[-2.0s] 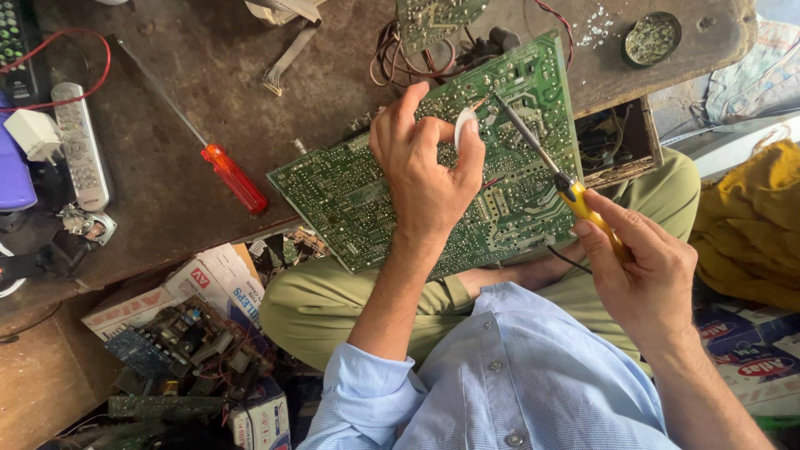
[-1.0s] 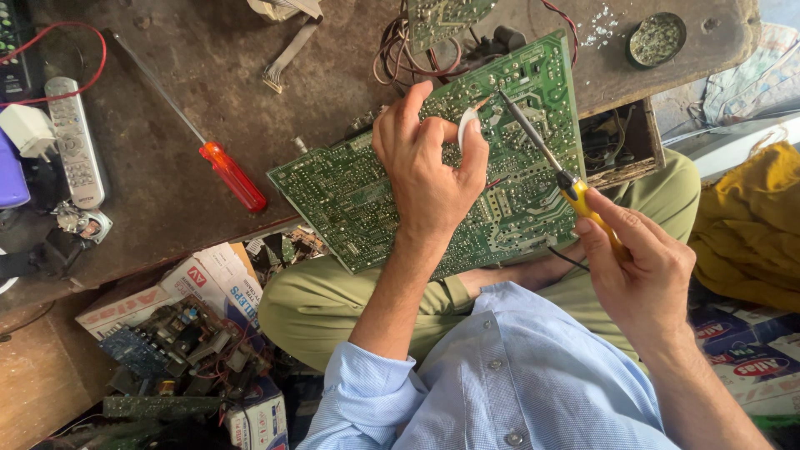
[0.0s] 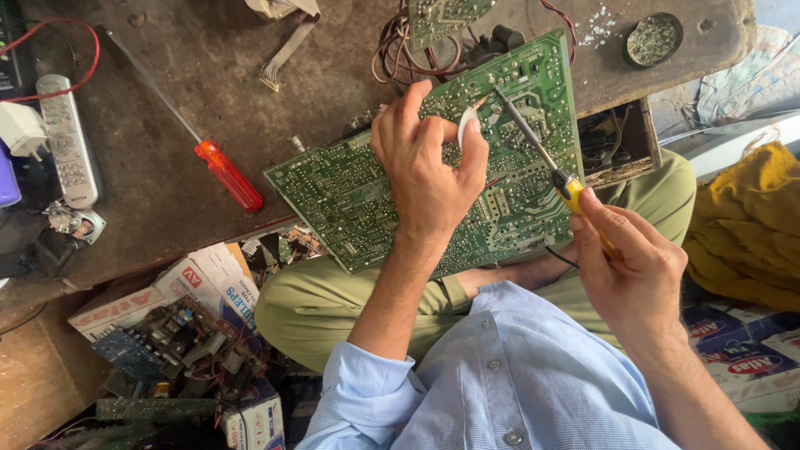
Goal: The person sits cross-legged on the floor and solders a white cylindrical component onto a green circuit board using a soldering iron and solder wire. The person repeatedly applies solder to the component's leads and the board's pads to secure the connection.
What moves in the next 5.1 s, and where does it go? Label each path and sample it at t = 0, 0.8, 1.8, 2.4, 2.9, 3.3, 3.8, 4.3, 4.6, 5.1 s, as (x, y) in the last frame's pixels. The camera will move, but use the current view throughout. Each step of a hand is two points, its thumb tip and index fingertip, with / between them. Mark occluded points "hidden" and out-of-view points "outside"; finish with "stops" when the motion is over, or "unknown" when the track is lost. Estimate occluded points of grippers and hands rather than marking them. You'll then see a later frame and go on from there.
yellow-handled soldering iron: (568, 186) (563, 187) (575, 177) (576, 177) (612, 214) (591, 215) (580, 214) (625, 206) (644, 198) (645, 193)
small white spool of wire: (468, 125) (479, 131) (476, 129) (475, 131) (476, 151) (478, 145) (479, 143) (448, 164) (481, 171) (490, 158)
left hand: (474, 125)/(454, 138) (487, 131)/(467, 140) (484, 132)/(466, 140) (483, 133)/(465, 139) (484, 152)/(462, 159) (488, 145)/(463, 159) (486, 143)/(465, 158) (456, 162)/(433, 140) (495, 170)/(472, 138) (491, 168)/(503, 160)
right hand: (578, 220)/(583, 192) (580, 219)/(579, 196) (594, 212)/(595, 180) (594, 208)/(598, 178) (632, 251)/(637, 221) (606, 249)/(612, 220) (596, 246)/(603, 216) (640, 241)/(647, 210) (658, 230)/(665, 200) (661, 225)/(669, 194)

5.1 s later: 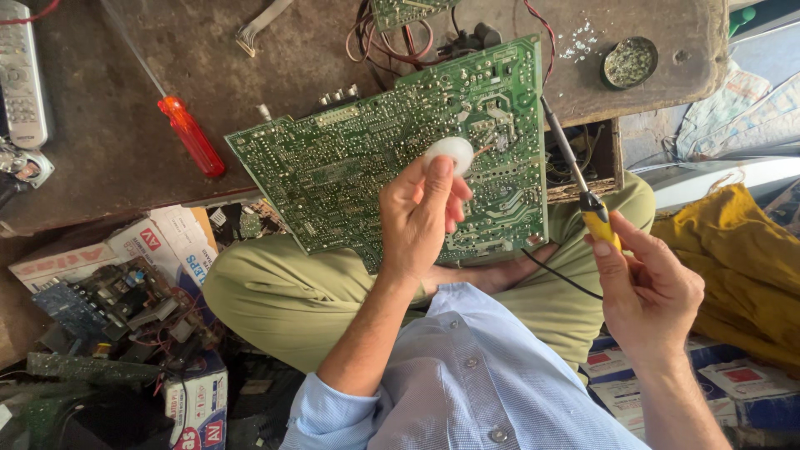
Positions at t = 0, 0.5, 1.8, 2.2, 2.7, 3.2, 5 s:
yellow-handled soldering iron: (594, 211) (581, 210) (561, 203) (565, 203) (563, 202) (588, 186) (581, 174)
small white spool of wire: (450, 156) (465, 160) (464, 152) (464, 148) (467, 147) (469, 146) (478, 150)
left hand: (449, 167)/(463, 161) (471, 169)/(459, 155) (470, 161)/(455, 150) stops
right hand: (604, 244)/(615, 215) (594, 244)/(605, 216) (576, 231)/(583, 204) (578, 232)/(587, 205) (578, 232)/(583, 205) (615, 224)/(613, 191) (600, 204)/(595, 173)

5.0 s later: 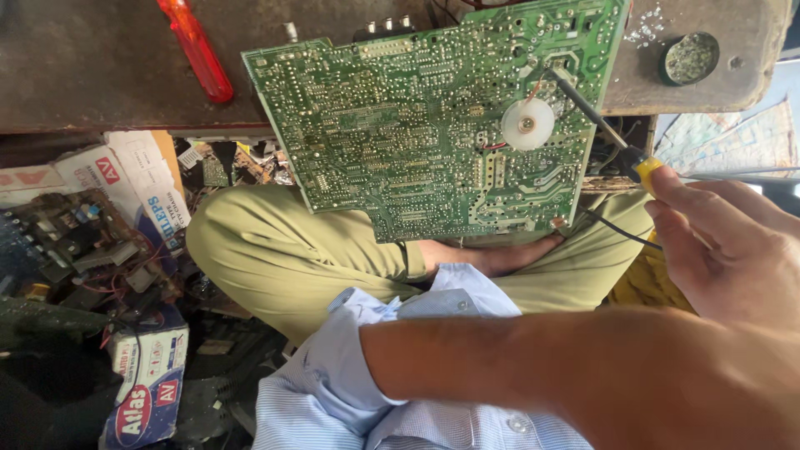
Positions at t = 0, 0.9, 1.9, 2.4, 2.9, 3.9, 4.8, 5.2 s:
yellow-handled soldering iron: (639, 165) (644, 161) (636, 166) (640, 163) (641, 163) (642, 158) (628, 221) (624, 192)
small white spool of wire: (528, 124) (520, 114) (508, 79) (510, 80) (511, 83) (513, 85) (503, 91) (514, 98)
right hand: (652, 199)/(657, 167) (662, 206)/(667, 168) (656, 213)/(659, 170) (663, 208)/(665, 171) (665, 204)/(668, 173) (670, 199)/(669, 169) (660, 258)/(655, 224) (641, 227)/(647, 200)

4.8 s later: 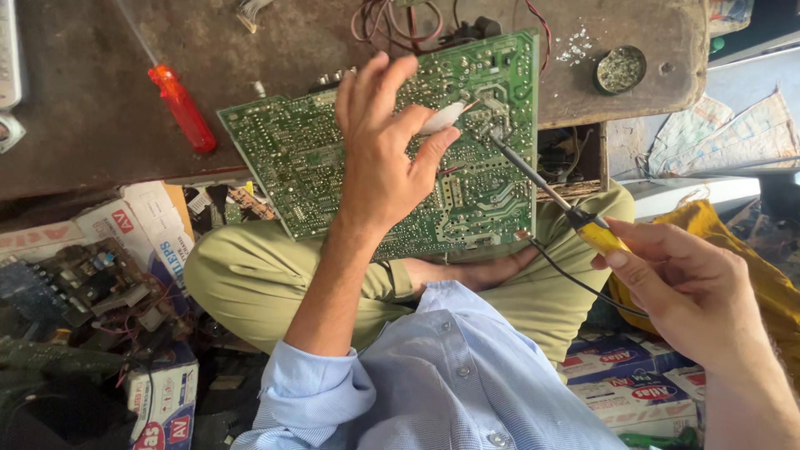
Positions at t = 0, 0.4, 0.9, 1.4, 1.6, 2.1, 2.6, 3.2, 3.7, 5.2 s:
yellow-handled soldering iron: (585, 224) (576, 197) (567, 194) (577, 187) (575, 186) (576, 184) (582, 180) (591, 178) (587, 185) (591, 177)
left hand: (459, 133)/(437, 123) (458, 136)/(440, 126) (460, 139)/(439, 123) (460, 137)/(446, 128) (459, 133)/(446, 129) (462, 135)/(451, 132) (459, 126)/(445, 120) (463, 128)/(450, 120) stops
right hand: (618, 257)/(610, 224) (595, 229)/(600, 202) (587, 228)/(592, 200) (601, 220)/(607, 190) (595, 220)/(602, 190) (603, 217)/(607, 187) (605, 210)/(611, 181) (618, 211)/(622, 184) (619, 214)/(617, 192) (615, 202)/(614, 179)

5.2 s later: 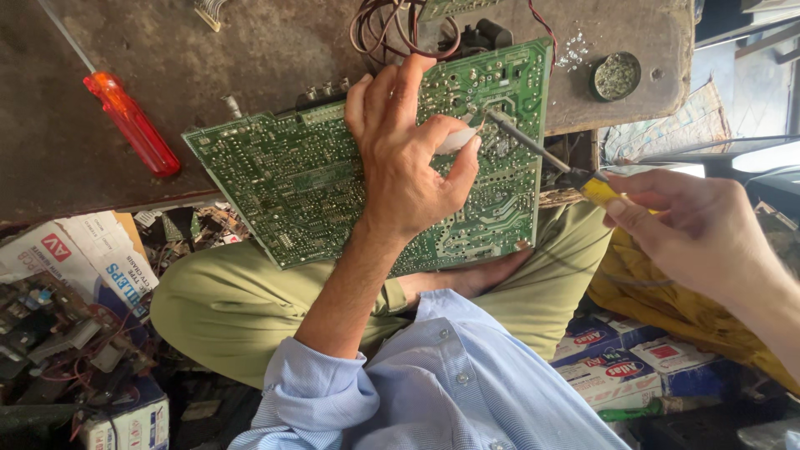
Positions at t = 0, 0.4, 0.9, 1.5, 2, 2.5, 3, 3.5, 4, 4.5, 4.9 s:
yellow-handled soldering iron: (590, 184) (584, 189) (576, 204) (585, 230) (580, 230) (541, 226) (527, 228) (527, 225) (523, 222) (542, 215) (556, 205)
small white spool of wire: (458, 140) (457, 139) (438, 126) (381, 156) (330, 182) (437, 146) (440, 143) (440, 143) (440, 144) (446, 145) (451, 143)
left hand: (474, 143)/(460, 134) (473, 143)/(461, 135) (467, 130)/(451, 122) (22, 408)/(24, 400) (351, 178)/(338, 172) (457, 149)/(443, 142) (460, 146)/(444, 140) (458, 144)/(444, 140) (458, 144)/(444, 142) (462, 144)/(447, 141) (468, 141)/(454, 136)
right hand: (616, 209)/(611, 185) (610, 212)/(605, 192) (609, 234)/(602, 205) (610, 260)/(603, 230) (595, 264)/(597, 237) (552, 262)/(557, 235) (537, 258)/(541, 232) (537, 255)/(541, 229) (534, 251)/(535, 230) (555, 246)/(557, 219) (578, 238)/(574, 210)

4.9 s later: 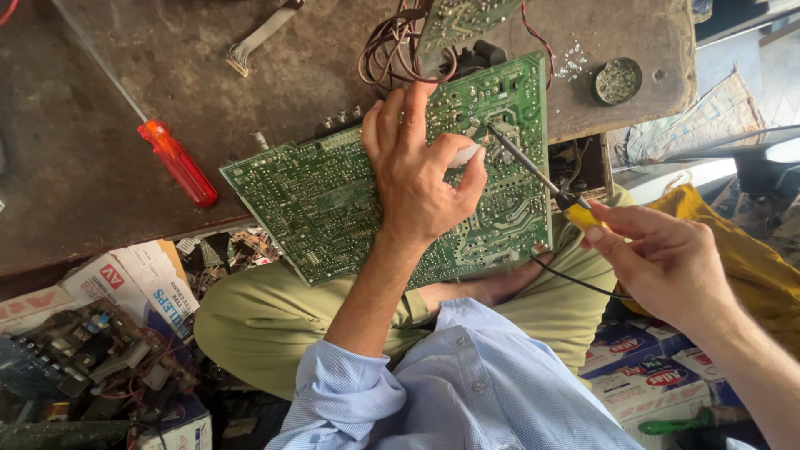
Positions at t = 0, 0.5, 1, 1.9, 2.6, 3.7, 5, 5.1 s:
yellow-handled soldering iron: (574, 207) (584, 196) (583, 194) (615, 228) (598, 234) (559, 224) (571, 218) (570, 218)
right hand: (599, 239)/(593, 211) (614, 224)/(606, 196) (609, 217)/(602, 196) (649, 258)/(639, 229) (618, 273)/(628, 247) (577, 249)/(582, 230) (591, 235)/(595, 219) (591, 237)/(595, 219)

